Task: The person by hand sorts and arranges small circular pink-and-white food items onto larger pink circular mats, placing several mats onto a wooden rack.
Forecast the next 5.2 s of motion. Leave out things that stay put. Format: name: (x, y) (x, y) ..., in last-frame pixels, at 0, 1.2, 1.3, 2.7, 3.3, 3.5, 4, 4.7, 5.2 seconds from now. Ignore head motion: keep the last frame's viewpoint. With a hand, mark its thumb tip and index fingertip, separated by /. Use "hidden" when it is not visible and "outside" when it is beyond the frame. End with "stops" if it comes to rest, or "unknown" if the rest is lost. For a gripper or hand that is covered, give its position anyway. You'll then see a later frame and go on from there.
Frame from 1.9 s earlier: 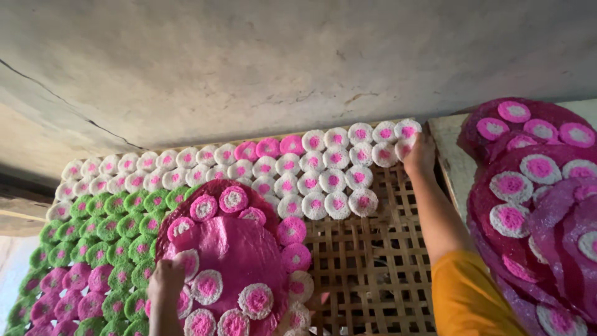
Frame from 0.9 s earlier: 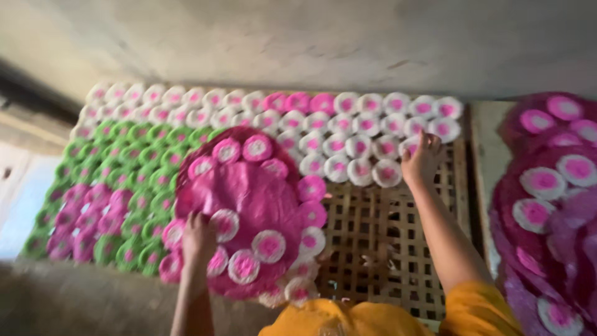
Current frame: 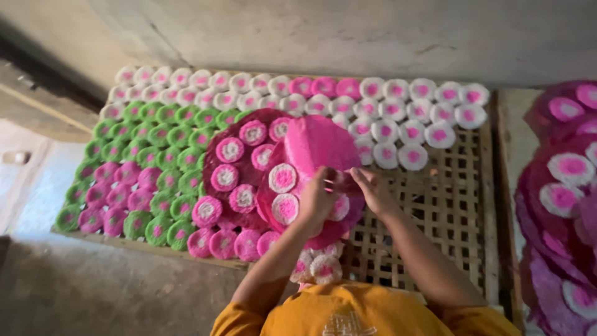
bright pink round mat: (315, 168) (348, 169) (348, 169) (334, 165) (331, 165) (331, 165) (345, 167) (284, 166) (280, 162)
white cracker with pink center: (283, 177) (450, 165) (469, 154) (454, 155) stops
white cracker with pink center: (285, 208) (285, 208) (320, 172) (493, 159) (478, 157) (481, 159) (487, 160) stops
white cracker with pink center: (338, 206) (338, 206) (338, 206) (338, 206) (347, 202) (346, 202) (406, 198) (377, 173) (367, 170)
white cracker with pink center: (334, 192) (334, 192) (334, 192) (334, 192) (334, 192) (334, 192) (334, 192) (269, 194) (269, 192)
left hand: (339, 185)/(335, 173) (384, 170)/(390, 155) (331, 168)/(323, 151) (297, 178)/(292, 154) (329, 201)/(330, 192) (337, 202)/(334, 193) (302, 185)/(281, 167) (240, 186)/(240, 188) (256, 189)/(257, 185)
right hand: (352, 173)/(349, 179) (447, 165)/(441, 161) (466, 154)/(465, 146) (499, 151)/(496, 145) (490, 157)/(499, 145) (485, 155)/(502, 147) (411, 194)/(412, 188) (382, 169)/(382, 158) (353, 167)/(366, 152)

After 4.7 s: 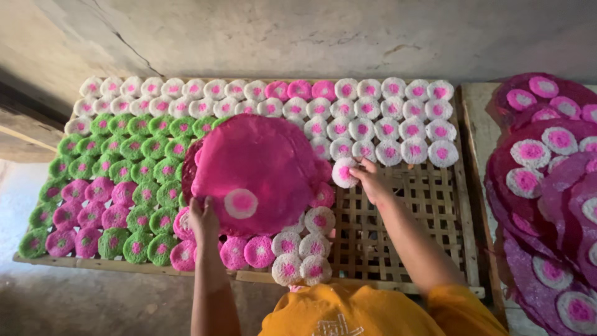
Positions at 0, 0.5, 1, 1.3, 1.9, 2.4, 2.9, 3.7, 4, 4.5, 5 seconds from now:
bright pink round mat: (255, 174) (252, 169) (244, 160) (247, 175) (425, 182) (568, 187) stops
white cracker with pink center: (241, 203) (241, 199) (374, 172) (361, 176) stops
pink cracker with white center: hidden hidden hidden hidden (282, 155) (296, 146) (383, 170) stops
pink cracker with white center: hidden hidden hidden hidden (285, 186) (285, 186) (280, 187) (409, 171) (415, 170) (408, 169) (408, 169)
pink cracker with white center: hidden hidden hidden hidden (266, 134) (266, 134) (266, 134) (263, 129) (262, 128) (382, 158) (442, 160)
left hand: (212, 198)/(212, 200) (228, 199)/(229, 195) (210, 198)/(212, 195) (225, 190)/(224, 183) (274, 156)/(268, 147) (304, 151)/(295, 139) (277, 187)/(270, 170) (262, 136)/(245, 125) (253, 130)/(241, 127) (357, 168)/(360, 156) (228, 138)/(213, 131)
right hand: (351, 168)/(350, 157) (321, 168)/(333, 153) (376, 167)/(375, 162) (366, 176)/(371, 162) unknown

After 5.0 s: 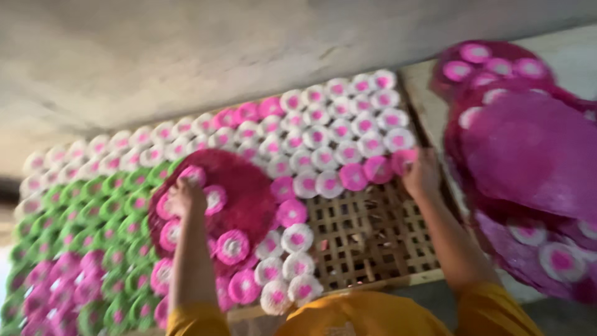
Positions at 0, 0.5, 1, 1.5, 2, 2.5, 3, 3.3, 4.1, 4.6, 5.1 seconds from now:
pink cracker with white center: (191, 177) (253, 180) (308, 220) (311, 216) stops
pink cracker with white center: (214, 199) (214, 199) (209, 203) (293, 222) (336, 214) stops
pink cracker with white center: (232, 246) (232, 246) (232, 246) (232, 246) (230, 249) (323, 225) (362, 201) (366, 206) stops
pink cracker with white center: (201, 251) (201, 251) (201, 251) (201, 251) (201, 251) (201, 251) (200, 243) (218, 234) (394, 195) (392, 202) (392, 202)
pink cracker with white center: (169, 206) (169, 206) (169, 206) (169, 206) (169, 206) (169, 206) (169, 206) (169, 206) (179, 195) (274, 196) (392, 196)
left hand: (195, 184)/(180, 180) (255, 192)/(252, 185) (207, 206)/(197, 193) (275, 232)/(274, 217) (224, 247)/(216, 240) (271, 250)/(264, 235) (195, 252)/(183, 248) (223, 239)/(213, 228) (181, 192)/(157, 198) (204, 184)/(199, 187) (228, 214)/(216, 200)
right hand: (407, 167)/(417, 152) (301, 192)/(295, 196) (308, 222)/(314, 212) (304, 217)/(305, 207) (339, 213)/(343, 200) (330, 223)/(324, 221) (363, 201)/(371, 188) (298, 225)/(290, 225) (399, 196)/(409, 181) (332, 202)/(332, 196) (402, 189)/(400, 184)

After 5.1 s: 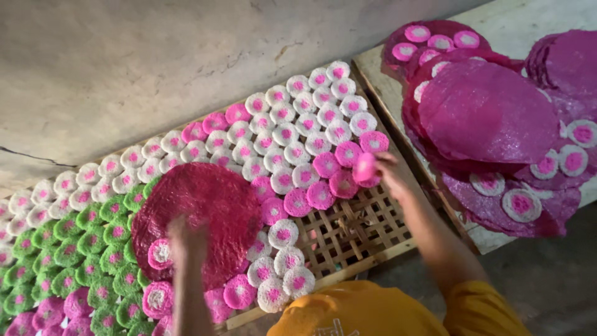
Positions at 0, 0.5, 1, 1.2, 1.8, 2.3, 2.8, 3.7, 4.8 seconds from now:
dark red round mat: (197, 226) (200, 222) (232, 188) (244, 195) (185, 229) (192, 223) (192, 223) (181, 225) (455, 101)
pink cracker with white center: (365, 168) (388, 161) (383, 162) stops
pink cracker with white center: (160, 254) (165, 249) (236, 224) (271, 212) (302, 233) (299, 226) (296, 219) stops
pink cracker with white center: (158, 299) (158, 299) (158, 299) (158, 299) (158, 299) (165, 289) (150, 300) (307, 260) (303, 238)
left hand: (209, 222)/(194, 211) (163, 254)/(149, 263) (255, 224)/(239, 211) (238, 236)/(218, 218) (153, 266)/(138, 265) (157, 299)/(144, 287) (140, 302)/(132, 301) (229, 267)/(219, 248) (416, 192)/(414, 174)
right hand: (372, 160)/(370, 156) (393, 157)/(399, 146) (264, 206)/(258, 212) (278, 211)/(276, 209) (304, 231)/(307, 217) (271, 231)/(266, 221) (211, 279)/(205, 274) (307, 261)/(313, 248) (521, 118)/(527, 116)

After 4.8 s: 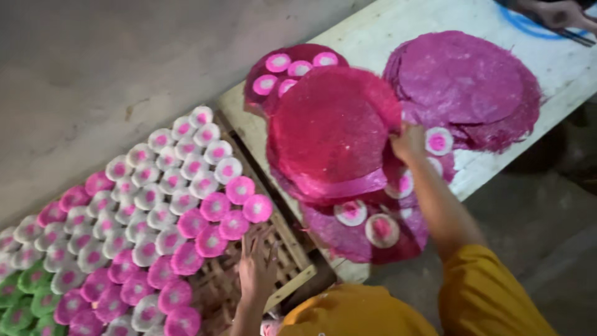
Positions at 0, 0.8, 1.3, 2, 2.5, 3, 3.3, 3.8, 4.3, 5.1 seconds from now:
dark red round mat: (331, 126) (420, 88) (482, 62) hidden hidden hidden hidden hidden hidden hidden
magenta round mat: hidden (382, 155) (389, 138) (206, 228) outside outside stops
white cracker with pink center: hidden (435, 148) (436, 132) (237, 209) (113, 331) (98, 335) (90, 309) outside outside outside
white cracker with pink center: hidden (405, 145) (408, 132) (217, 217) (94, 327) (102, 322) (96, 325) (87, 335) (195, 272) (197, 271)
white cracker with pink center: hidden (389, 118) (392, 107) (197, 184) (85, 291) (71, 298) (71, 298) (71, 298) (80, 287) (185, 275)
white cracker with pink center: hidden (421, 180) (426, 163) (219, 281) outside outside stops
white cracker with pink center: hidden (361, 124) (366, 112) (156, 214) (16, 333) outside stops
white cracker with pink center: hidden (346, 149) (353, 137) (148, 242) outside outside stops
left hand: (273, 247)/(268, 228) (296, 208)/(294, 197) (335, 151)/(339, 133) (157, 249)/(138, 218) outside/(65, 320) (105, 318)/(100, 313) (104, 316)/(96, 310) (99, 335)/(94, 322) (97, 283)/(78, 276) (130, 326)/(132, 310)

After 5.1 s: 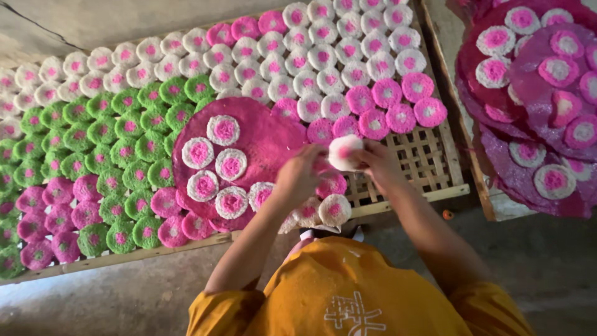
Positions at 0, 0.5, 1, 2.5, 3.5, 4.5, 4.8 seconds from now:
magenta round mat: (243, 162) (243, 162) (243, 162) (243, 162) (243, 162) (273, 153) (271, 153)
white cracker with pink center: (346, 153) (356, 183) (360, 175) stops
white cracker with pink center: (262, 196) (265, 202) (336, 198) (368, 197) stops
white cracker with pink center: (223, 130) (223, 130) (223, 130) (223, 130) (384, 145) (386, 141) (386, 141)
white cracker with pink center: (198, 152) (198, 152) (198, 152) (203, 157) (209, 153) (414, 137) (419, 132)
left hand: (334, 172)/(327, 160) (258, 195)/(255, 189) (319, 211)/(322, 200) (222, 132)/(200, 128) (241, 160)/(229, 150) (258, 192)/(248, 172) (256, 192)/(240, 181)
right hand: (354, 150)/(349, 145) (355, 181)/(360, 169) (347, 198)/(341, 192) (345, 170)/(342, 157) (385, 143)/(391, 131) (414, 136)/(421, 126) (419, 134)/(429, 118)

